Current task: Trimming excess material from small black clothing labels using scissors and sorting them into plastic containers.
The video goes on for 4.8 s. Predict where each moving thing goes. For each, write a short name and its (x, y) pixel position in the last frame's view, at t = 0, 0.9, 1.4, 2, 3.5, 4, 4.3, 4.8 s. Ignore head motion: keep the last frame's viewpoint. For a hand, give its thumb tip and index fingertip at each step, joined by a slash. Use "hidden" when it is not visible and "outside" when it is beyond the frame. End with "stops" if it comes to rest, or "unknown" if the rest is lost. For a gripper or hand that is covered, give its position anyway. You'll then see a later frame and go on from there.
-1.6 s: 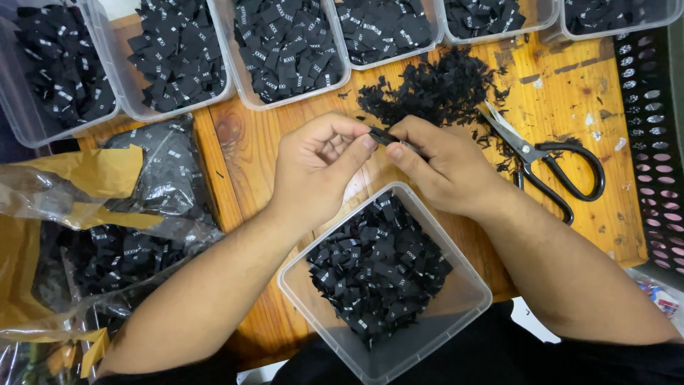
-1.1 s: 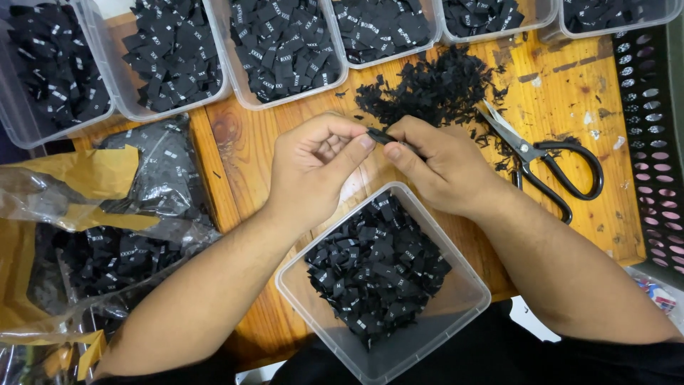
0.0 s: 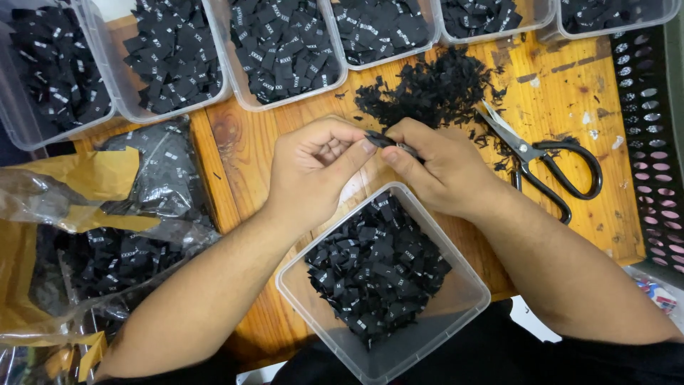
small black thread snips: (392, 144) (390, 145) (391, 145) (403, 114) (410, 120) (417, 124) (409, 130) (414, 125)
left hand: (370, 144)/(371, 139) (372, 147)/(372, 144) (370, 148)/(371, 147) (366, 140)/(366, 115) (175, 63)/(156, 23) (373, 214)/(370, 215) (380, 232)/(377, 199) (404, 210)/(396, 209)
right hand: (392, 147)/(393, 155) (390, 147)/(387, 152) (389, 146)/(386, 154) (416, 120)/(406, 128) (416, 132)/(409, 135) (427, 138)/(412, 134) (421, 142)/(405, 136) (424, 135)/(408, 131)

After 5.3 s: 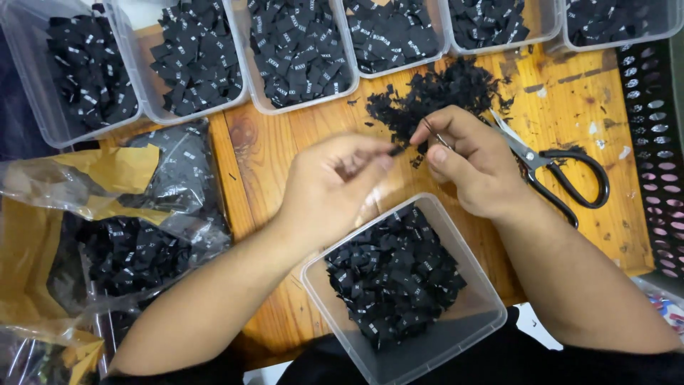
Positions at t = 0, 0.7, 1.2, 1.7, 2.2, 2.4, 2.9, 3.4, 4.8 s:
small black thread snips: (439, 138) (397, 145) (396, 146) (394, 147) (395, 148) (396, 148) (401, 150) stops
small black clothing label: (397, 151) (380, 138) (382, 140) (382, 142) stops
left hand: (390, 164)/(397, 152) (372, 142)/(376, 135) (378, 145)/(384, 141) (380, 145)/(383, 146) (380, 146)/(385, 148) (382, 146)/(385, 147) (384, 146)/(389, 146) (385, 146)/(389, 149) (382, 147)/(387, 140)
right hand: (433, 150)/(417, 144) (404, 150)/(398, 157) (405, 153)/(401, 160) (405, 153)/(400, 162) (404, 155)/(402, 162) (405, 154)/(403, 164) (404, 154)/(402, 162) (405, 156)/(402, 162) (409, 151)/(405, 163)

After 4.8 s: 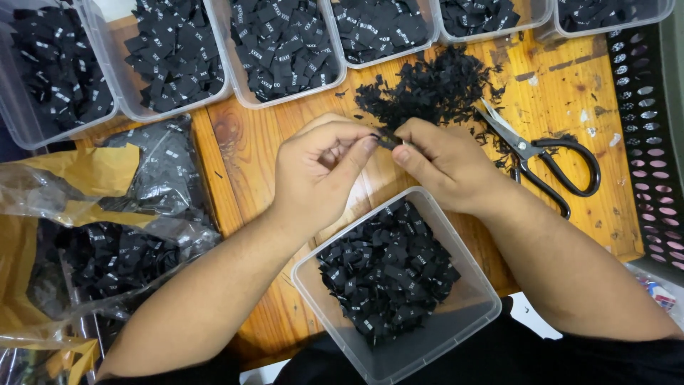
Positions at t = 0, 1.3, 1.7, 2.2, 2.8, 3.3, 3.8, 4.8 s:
small black thread snips: (392, 139) (424, 136) (423, 139) (424, 133) (424, 134) (397, 133) (390, 137) (387, 139)
small black clothing label: (377, 136) (392, 147) (391, 148) (386, 136) (387, 143) (370, 128) stops
left hand: (372, 139)/(377, 133) (390, 154)/(401, 130) (386, 149)/(387, 143) (376, 144)/(378, 129) (381, 148)/(381, 132) (367, 135)/(368, 124) (369, 136)/(371, 125) (369, 137)/(371, 130)
right hand: (400, 144)/(396, 156) (401, 151)/(402, 147) (401, 152)/(399, 151) (400, 149)/(394, 136) (399, 145)/(394, 141) (408, 125)/(392, 146) (400, 143)/(389, 154) (397, 139)/(390, 155)

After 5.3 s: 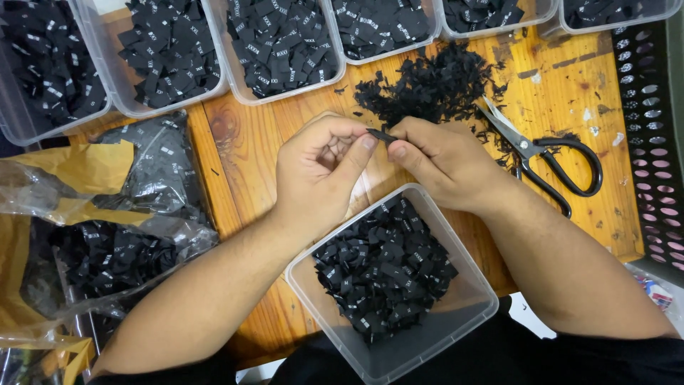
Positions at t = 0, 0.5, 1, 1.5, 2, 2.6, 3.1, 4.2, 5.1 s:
small black thread snips: (386, 137) (396, 128) (382, 138) (393, 124) (394, 123) (397, 121) (406, 117) stops
small black clothing label: (371, 132) (364, 130) (366, 132) (336, 100) (339, 98) hidden hidden hidden hidden
left hand: (368, 138)/(372, 132) (360, 134)/(361, 128) (363, 134)/(364, 129) (330, 106)/(324, 94) (326, 111)/(319, 76) (156, 52)/(174, 36) (244, 64)/(278, 88) (372, 262)/(379, 271) (312, 135)/(331, 131)
right hand: (397, 139)/(390, 155) (408, 127)/(393, 150) (395, 143)/(388, 155) (408, 129)/(394, 139) (408, 128)/(397, 140) (407, 133)/(403, 142) (413, 129)/(403, 133) (414, 136)/(408, 139) (415, 130)/(402, 136)

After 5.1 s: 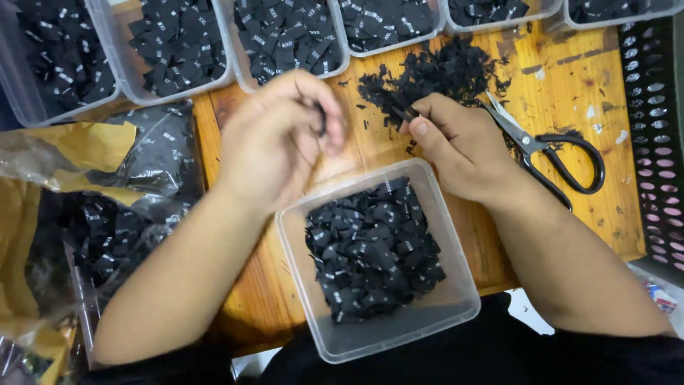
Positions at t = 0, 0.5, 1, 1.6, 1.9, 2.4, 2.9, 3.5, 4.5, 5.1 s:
small black thread snips: (407, 113) (430, 119) (415, 126) (436, 109) (429, 118) (445, 92) (423, 101) (427, 109) (419, 105) (389, 118)
small black clothing label: (320, 118) (329, 123) (374, 146) (382, 131) (376, 138) (388, 115) (385, 122) (375, 136) (370, 104) (371, 110)
small black clothing label: hidden hidden hidden hidden hidden (360, 161) (338, 133) (333, 139) (320, 131) (323, 136)
left hand: (315, 124)/(334, 120) (346, 118)/(362, 86) (366, 152)/(385, 87) (368, 147)/(391, 122) (373, 127)/(381, 127) (372, 144)/(384, 114) (379, 127)/(374, 124) (371, 133)/(368, 130) (366, 108)/(366, 93) (364, 116)/(369, 106)
right hand: (417, 122)/(405, 129) (409, 127)/(408, 121) (387, 143)/(381, 121) (396, 124)/(400, 124) (390, 133)/(394, 131) (407, 110)/(410, 109) (387, 121)/(394, 122) (392, 127)/(391, 120) (426, 109)/(398, 114) (401, 126)/(389, 135)

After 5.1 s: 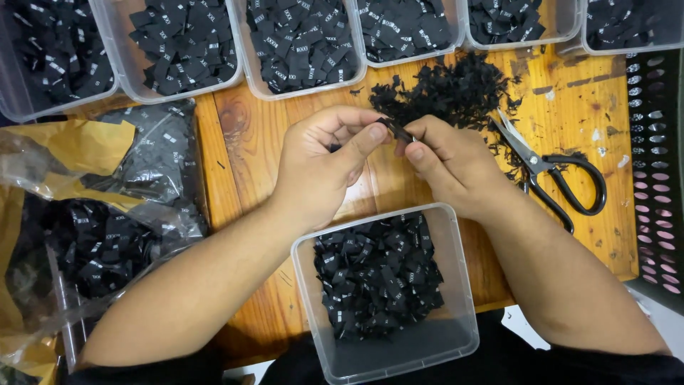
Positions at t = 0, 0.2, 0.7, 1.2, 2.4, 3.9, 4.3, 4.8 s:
small black thread snips: (401, 133) (400, 133) (399, 134) (397, 132) (399, 135) (431, 138) stops
small black clothing label: (385, 124) (384, 124) (383, 125) (383, 125) (388, 129) (394, 137) (387, 135) (391, 145)
left hand: (378, 131)/(382, 120) (378, 128)/(381, 118) (378, 129)/(378, 119) (379, 130)/(380, 119) (380, 131)/(383, 120) (389, 139)/(394, 123) (388, 138)/(387, 126) (391, 144)/(389, 131)
right hand: (414, 142)/(399, 149) (412, 143)/(398, 150) (412, 142)/(396, 151) (411, 140)/(399, 155) (413, 137)/(402, 159) (401, 151)/(401, 136) (393, 160)/(395, 137) (399, 150)/(398, 145)

